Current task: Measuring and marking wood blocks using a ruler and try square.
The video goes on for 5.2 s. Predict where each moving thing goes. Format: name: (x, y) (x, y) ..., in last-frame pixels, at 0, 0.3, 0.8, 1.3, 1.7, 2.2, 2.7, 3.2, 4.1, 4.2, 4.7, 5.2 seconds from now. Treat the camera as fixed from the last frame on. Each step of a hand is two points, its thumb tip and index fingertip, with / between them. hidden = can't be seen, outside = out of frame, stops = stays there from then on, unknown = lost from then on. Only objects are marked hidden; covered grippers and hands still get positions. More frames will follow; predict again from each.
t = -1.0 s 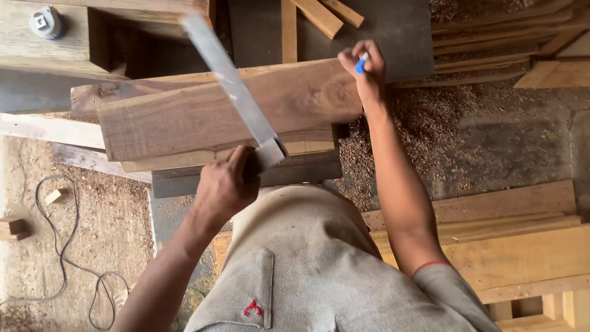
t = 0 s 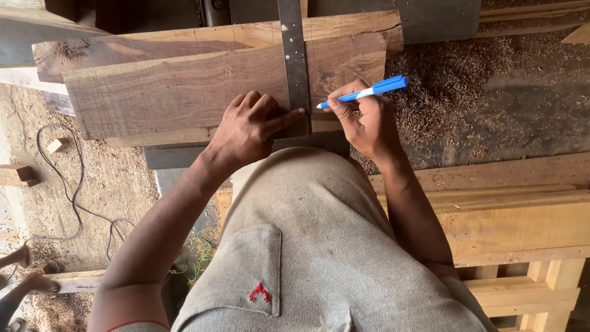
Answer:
metal try square: (296, 74) (297, 75) (297, 75) (296, 75) (298, 75) (298, 75) (298, 68) (300, 67) (295, 65) (296, 66) (227, 106) (260, 114)
blue and white pen: (364, 93) (359, 92) (362, 90) (352, 92) (353, 91) (351, 92) (336, 17) (343, 42) (336, 141) (345, 145) (380, 129) (308, 182)
left hand: (290, 135)/(305, 114) (292, 136)/(307, 113) (288, 134)/(306, 112) (291, 135)/(305, 113) (288, 133)/(304, 113) (287, 134)/(305, 113) (283, 131)/(307, 115) (280, 128)/(308, 114) (288, 133)/(303, 116) (286, 133)/(303, 116) (240, 160)/(233, 152) (274, 150)/(285, 155)
right hand: (332, 99)/(335, 100) (326, 99)/(331, 101) (331, 97)/(333, 100) (323, 101)/(328, 103) (324, 101)/(328, 103) (323, 102)/(328, 103) (314, 30)/(316, 33) (320, 50)/(324, 59) (317, 129)/(313, 118) (322, 140)/(317, 125) (362, 112)/(350, 95) (306, 197)/(281, 178)

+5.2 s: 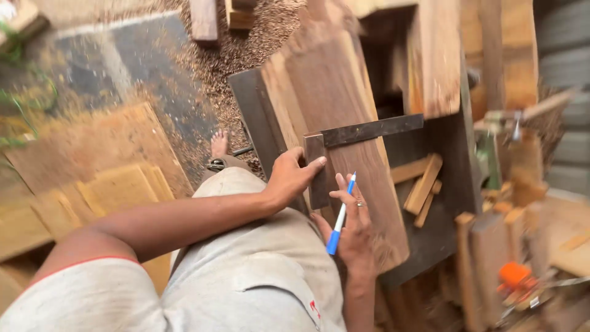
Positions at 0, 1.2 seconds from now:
metal try square: (348, 136) (349, 114)
blue and white pen: (342, 215) (355, 211)
left hand: (323, 159)/(312, 165) (331, 142)/(332, 155)
right hand: (314, 214)/(333, 191) (336, 205)/(350, 198)

